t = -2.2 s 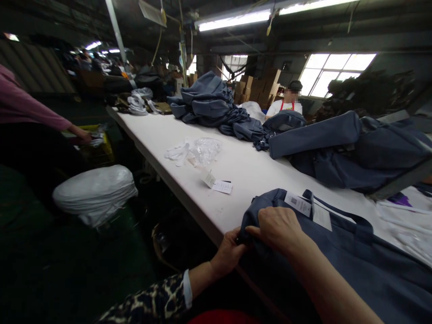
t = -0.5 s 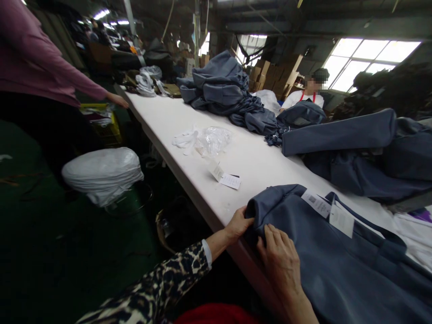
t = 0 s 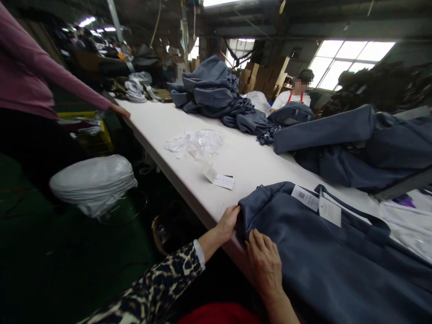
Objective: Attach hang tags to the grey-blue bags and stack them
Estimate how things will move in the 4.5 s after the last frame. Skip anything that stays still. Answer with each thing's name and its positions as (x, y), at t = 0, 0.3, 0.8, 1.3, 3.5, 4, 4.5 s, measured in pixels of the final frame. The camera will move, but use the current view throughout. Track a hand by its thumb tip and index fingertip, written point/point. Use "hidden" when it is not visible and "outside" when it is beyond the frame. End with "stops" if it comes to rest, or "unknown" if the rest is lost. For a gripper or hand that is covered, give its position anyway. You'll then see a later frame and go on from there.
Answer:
grey-blue bag with hang tags: (331, 257) (333, 263) (330, 260) (358, 294) (418, 292) (367, 268) (327, 244)
left hand: (248, 205)/(249, 211) (246, 203)/(248, 211) (250, 205)/(247, 207) (285, 242)/(297, 236) unknown
right hand: (252, 242)/(249, 232) (250, 242)/(249, 231) (255, 247)/(248, 231) (247, 251)/(242, 239) outside outside outside

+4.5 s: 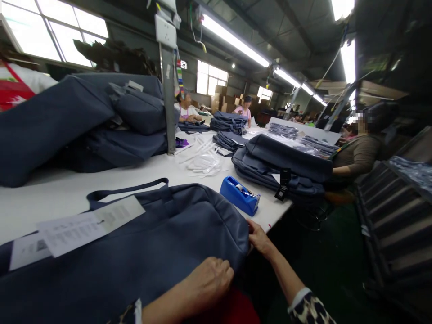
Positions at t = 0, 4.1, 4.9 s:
grey-blue bag with hang tags: (121, 252) (157, 206) (144, 273)
left hand: (226, 278)/(226, 284) outside (71, 246)/(67, 250)
right hand: (239, 234)/(237, 223) (172, 208)/(186, 149) (143, 266)/(146, 237)

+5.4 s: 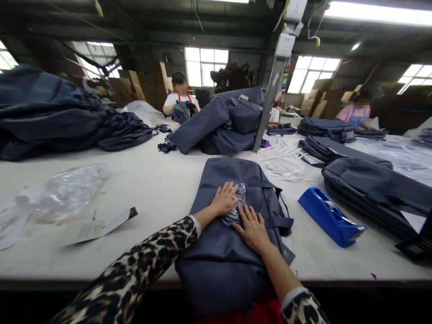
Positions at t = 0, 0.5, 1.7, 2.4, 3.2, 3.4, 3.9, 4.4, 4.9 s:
grey-blue bag with hang tags: (229, 229) (234, 227) (229, 218) (230, 222) (229, 222) (230, 224) (230, 226) (218, 225) (213, 216)
left hand: (237, 199)/(236, 186) (219, 191)/(219, 189) (231, 200)/(232, 191) (230, 198)/(231, 196) (228, 195)/(229, 196) (226, 194)/(226, 191) (239, 218)/(242, 203) (228, 216)/(234, 202) (246, 266)/(249, 225)
right hand: (233, 225)/(237, 209) (286, 208)/(288, 212) (246, 210)/(240, 208) (250, 216)/(249, 206) (251, 216)/(249, 207) (258, 219)/(256, 211) (289, 232)/(287, 225) (250, 294)/(251, 283) (211, 318)/(210, 293)

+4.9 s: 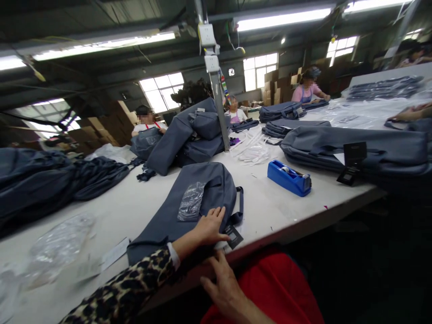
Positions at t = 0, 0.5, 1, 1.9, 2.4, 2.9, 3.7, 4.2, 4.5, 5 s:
grey-blue bag with hang tags: (192, 212) (190, 211) (186, 213) (175, 225) (185, 209) (188, 178) (206, 215) (209, 215) (206, 211) (205, 206)
left hand: (229, 239)/(226, 208) (190, 244)/(191, 224) (189, 262)/(185, 230) unknown
right hand: (206, 283)/(201, 266) (235, 222)/(236, 220) (220, 231)/(222, 233) (230, 203)/(235, 204) (216, 185)/(220, 186) (168, 145)/(170, 148) (215, 278)/(206, 269) (251, 229)/(241, 217) (250, 219)/(243, 212) (245, 202)/(240, 199)

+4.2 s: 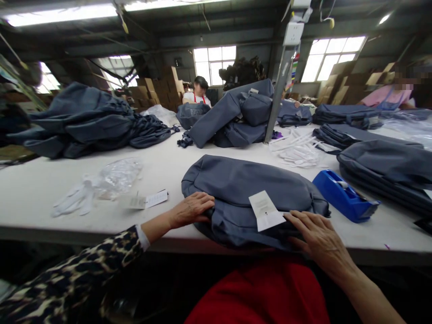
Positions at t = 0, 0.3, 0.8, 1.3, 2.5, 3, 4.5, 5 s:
grey-blue bag with hang tags: (250, 200) (249, 194) (251, 190) (252, 193) (252, 192) (250, 192) (248, 189) (245, 190)
left hand: (209, 218)/(213, 208) (210, 203)/(210, 206) (222, 205)/(222, 197) (227, 208)/(228, 205) (232, 173)/(225, 182) (222, 216)/(224, 210) (241, 226)/(248, 208) (246, 229)/(252, 218)
right hand: (292, 231)/(285, 216) (295, 221)/(289, 212) (294, 202)/(287, 197) (295, 215)/(284, 201) (254, 211)/(252, 190) (256, 194)/(252, 189) (255, 228)/(254, 228) (285, 229)/(285, 220)

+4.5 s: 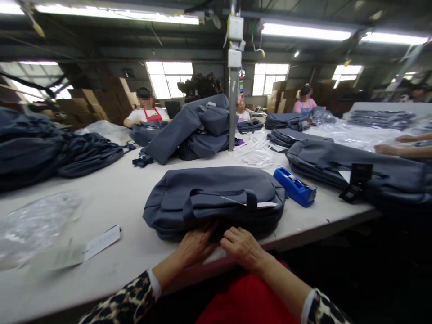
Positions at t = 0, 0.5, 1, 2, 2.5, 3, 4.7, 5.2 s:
grey-blue bag with hang tags: (215, 202) (213, 204) (213, 205) (211, 205) (209, 203) (210, 205) (211, 199) (205, 199)
left hand: (213, 243)/(218, 221) (218, 245)/(224, 231) (262, 212)/(263, 212) (265, 214)/(266, 212) (266, 222)/(272, 215) (262, 227)/(270, 221) (211, 260)/(213, 252) (166, 226)/(157, 221)
right hand: (226, 241)/(225, 242) (255, 232)/(254, 224) (257, 235)/(256, 225) (275, 219)/(273, 214) (280, 211)/(281, 208) (290, 209)/(292, 209) (183, 226)/(177, 220) (181, 211)/(184, 209)

